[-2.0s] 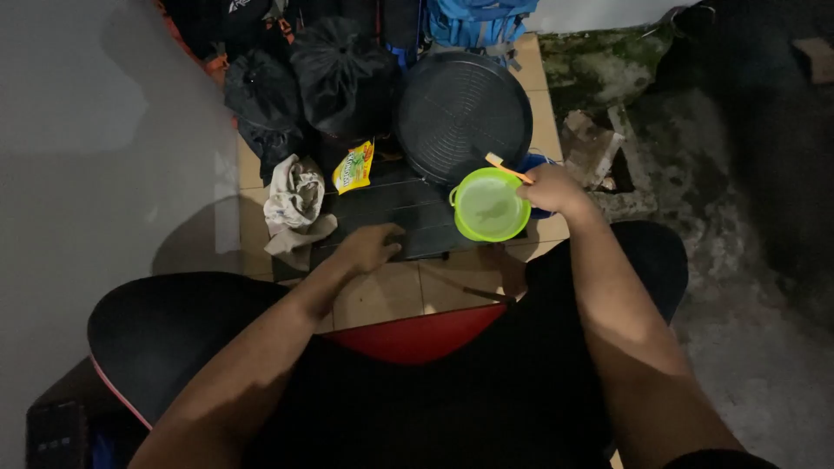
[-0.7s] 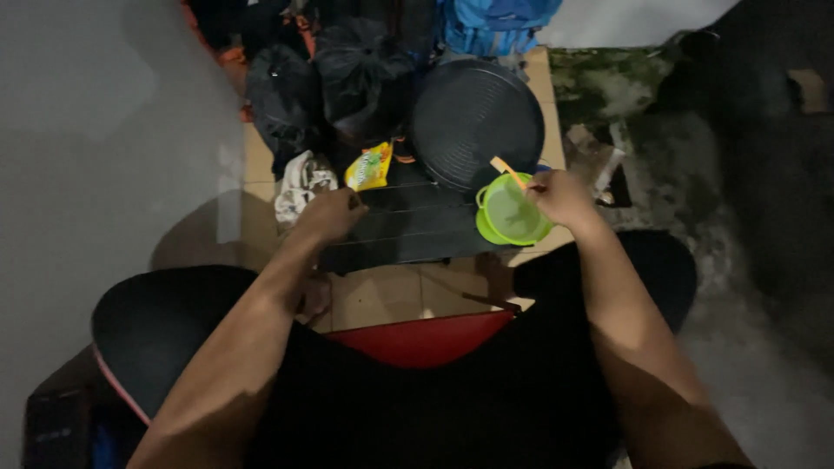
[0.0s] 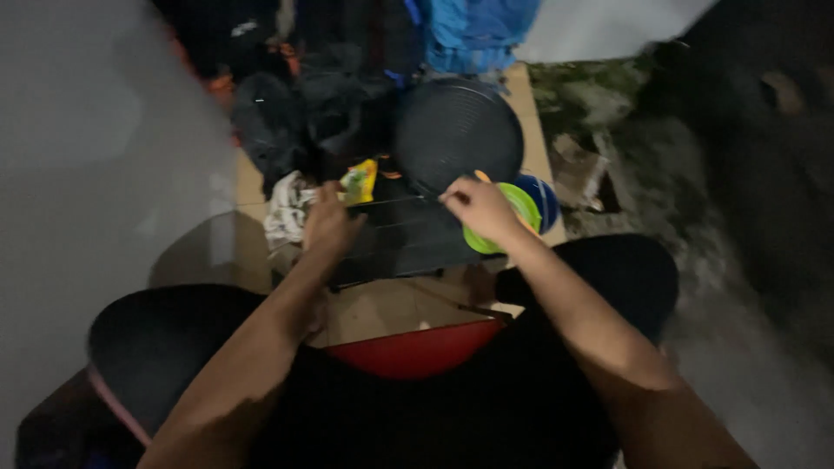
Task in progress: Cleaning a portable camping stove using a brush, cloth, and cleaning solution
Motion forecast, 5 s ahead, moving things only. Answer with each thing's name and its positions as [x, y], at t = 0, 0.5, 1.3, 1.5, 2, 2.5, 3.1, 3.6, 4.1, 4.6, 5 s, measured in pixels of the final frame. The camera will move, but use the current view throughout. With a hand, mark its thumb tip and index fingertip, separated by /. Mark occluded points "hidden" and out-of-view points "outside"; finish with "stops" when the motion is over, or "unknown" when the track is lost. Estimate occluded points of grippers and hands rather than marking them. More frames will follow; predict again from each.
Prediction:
yellow dish soap pouch: [360, 181] [365, 186] [447, 209] [440, 208] stops
black drawstring stove pouch: [267, 112] [267, 112] [267, 112] [267, 112] [267, 112] [264, 119] [347, 208] [383, 250] stops
left hand: [361, 217]/[342, 193] [346, 221]/[338, 212] [338, 214]/[337, 215] [336, 178]/[336, 202] [249, 153]/[261, 178] [242, 150]/[246, 154] [311, 174]/[315, 174] [366, 236]/[365, 232] [371, 243]/[352, 228] [366, 235]/[355, 232] [373, 238]/[370, 232]
right hand: [446, 198]/[444, 194] [377, 184]/[376, 184] [458, 201]/[473, 189] [425, 194]/[429, 193] [270, 139]/[263, 93] [270, 103]/[275, 91] [357, 191]/[363, 178] [381, 244]/[387, 236] [385, 249]/[381, 239] [384, 240]/[389, 227] [380, 237]/[389, 230]

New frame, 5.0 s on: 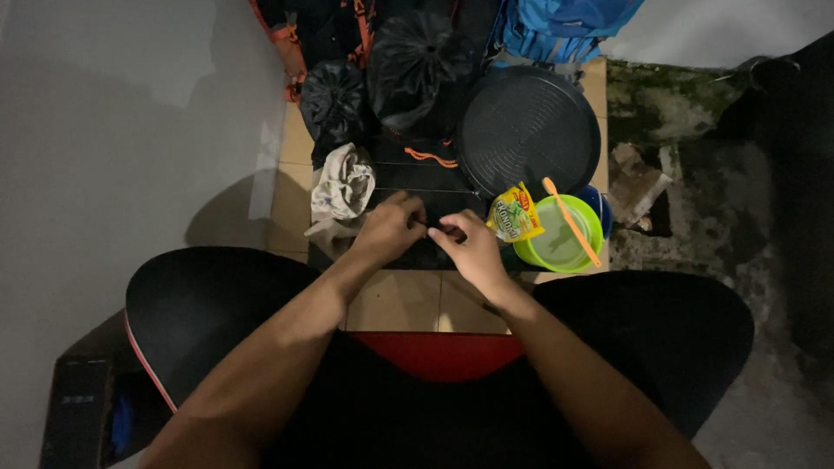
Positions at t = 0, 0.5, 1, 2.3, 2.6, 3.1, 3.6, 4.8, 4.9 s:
black drawstring stove pouch: [427, 238] [422, 233] [461, 241] [408, 236] [409, 233] [414, 233] [413, 235] [402, 218] [400, 211]
left hand: [423, 227]/[421, 220] [407, 209]/[405, 204] [450, 232]/[454, 223] [397, 203]/[399, 194] [379, 204]/[395, 174] [396, 231]/[409, 181] [394, 230]/[400, 188] [393, 193]/[387, 170] [382, 175]/[373, 168]
right hand: [433, 229]/[442, 222] [444, 228]/[448, 218] [470, 214]/[471, 201] [425, 256]/[427, 240] [439, 256]/[442, 248] [442, 235]/[447, 229] [425, 239]/[434, 200] [408, 230]/[421, 198] [419, 227]/[431, 197]

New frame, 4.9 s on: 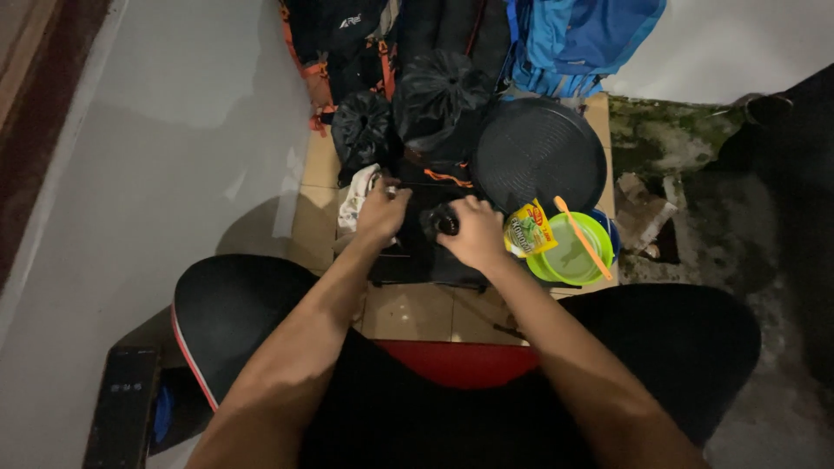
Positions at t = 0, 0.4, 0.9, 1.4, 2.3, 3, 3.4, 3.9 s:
black drawstring stove pouch: [421, 224] [449, 214] [440, 213] [436, 211] [429, 214] [446, 245] [451, 251] [459, 253]
red portable camping stove: [444, 220] [488, 221] [482, 212] [476, 217] [468, 217] [479, 211] [468, 214] [478, 210]
left hand: [407, 189]/[398, 184] [430, 186]/[432, 194] [423, 173]/[413, 187] [420, 171]/[417, 187] [416, 182]/[410, 190] [447, 203]/[442, 211] [441, 207]/[432, 216] [452, 233]/[446, 219]
right hand: [439, 237]/[451, 211] [475, 236]/[490, 204] [474, 224]/[489, 206] [472, 237]/[493, 198] [472, 240]/[487, 201] [477, 233]/[499, 193] [471, 237]/[490, 198] [485, 217]/[500, 199]

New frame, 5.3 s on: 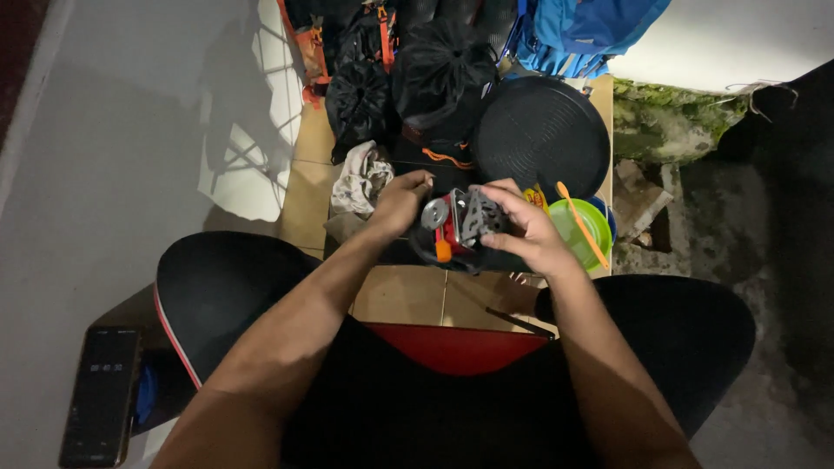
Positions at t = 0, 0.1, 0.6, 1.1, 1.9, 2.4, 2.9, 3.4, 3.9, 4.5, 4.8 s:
black drawstring stove pouch: [443, 250] [450, 252] [470, 243] [473, 228] [410, 169] [415, 166] [401, 174] [402, 186] stops
red portable camping stove: [460, 220] [459, 225] [492, 172] [535, 160] [534, 165] [521, 191] [525, 197] [509, 200] [495, 208] [507, 209] [512, 211]
left hand: [433, 185]/[441, 186] [431, 193]/[439, 195] [460, 251]/[461, 244] [434, 235]/[447, 235] [387, 182]/[384, 167] [429, 181]/[428, 166] [410, 224]/[408, 199] [471, 195]/[453, 175] [484, 221]/[461, 195] [461, 193]/[467, 203] [464, 196]/[469, 201]
right hand: [476, 244]/[475, 193] [474, 255]/[470, 200] [493, 199]/[527, 170] [517, 179]/[567, 169] [563, 168]/[561, 180] [556, 181]/[532, 179] [558, 187]/[527, 182] [538, 190]/[519, 193] [523, 195]/[502, 198] [537, 196]/[511, 199] [538, 187]/[520, 208]

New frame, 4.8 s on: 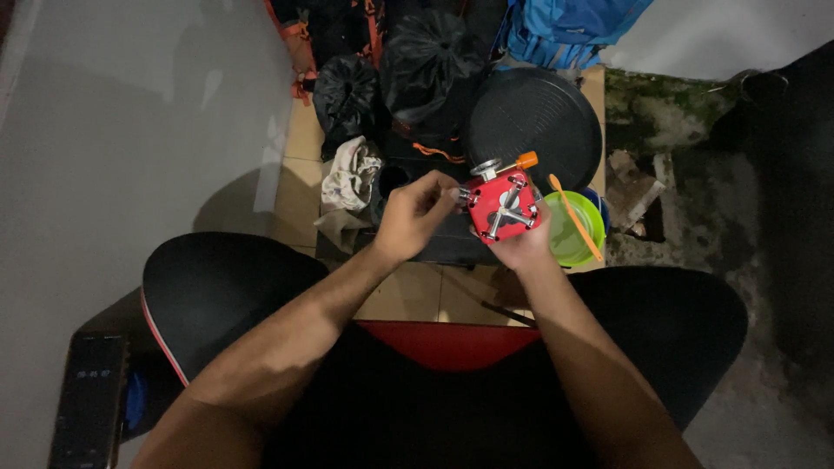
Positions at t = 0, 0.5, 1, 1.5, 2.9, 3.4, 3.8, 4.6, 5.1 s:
red portable camping stove: [503, 205] [479, 191] [479, 194] [469, 192] [476, 186] [477, 185] [479, 180] [480, 187] [482, 172]
left hand: [454, 190]/[459, 195] [442, 170]/[448, 181] [463, 201]/[458, 186] [444, 193]/[439, 184] [466, 208]/[455, 177] [464, 211]/[443, 191] [454, 198]/[444, 199] [467, 224]/[470, 191] [451, 199]/[441, 187]
right hand: [528, 180]/[511, 201] [497, 180]/[497, 172] [495, 185]/[490, 172] [485, 183]/[490, 164] [495, 176]/[493, 185] [495, 174]/[492, 180] [500, 171]/[508, 172] [505, 180]/[486, 181] [515, 174]/[511, 178]

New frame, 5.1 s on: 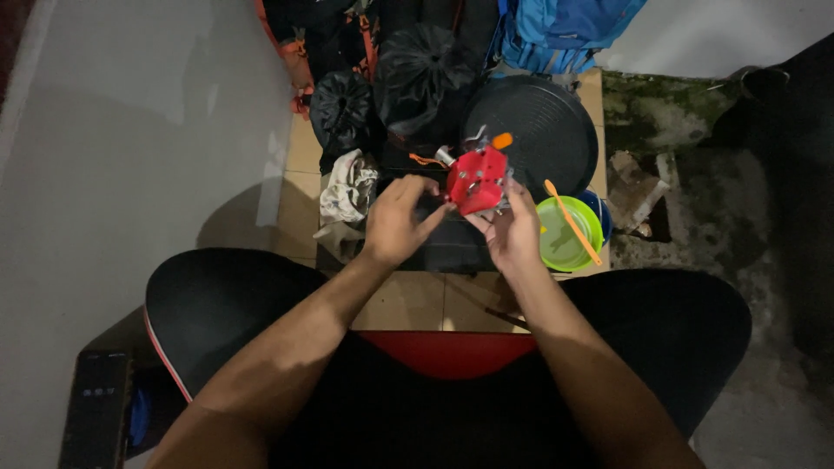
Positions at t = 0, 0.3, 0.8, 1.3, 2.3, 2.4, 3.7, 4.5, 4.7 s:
red portable camping stove: [477, 180] [492, 174] [453, 215] [449, 229] [450, 231] [449, 231] [450, 240] [449, 256] [448, 258]
left hand: [446, 208]/[436, 197] [435, 200]/[445, 195] [381, 221]/[389, 212] [415, 215]/[402, 218] [437, 220]/[426, 204] [439, 222]/[426, 207] [428, 234]/[429, 218] [436, 235]/[445, 222] [435, 236]/[444, 222]
right hand: [510, 181]/[506, 185] [528, 175]/[523, 184] [449, 226]/[472, 184] [450, 245]/[446, 205] [464, 236]/[471, 221] [461, 235]/[468, 223] [485, 230]/[476, 215] [444, 249]/[456, 224] [448, 239]/[450, 223]

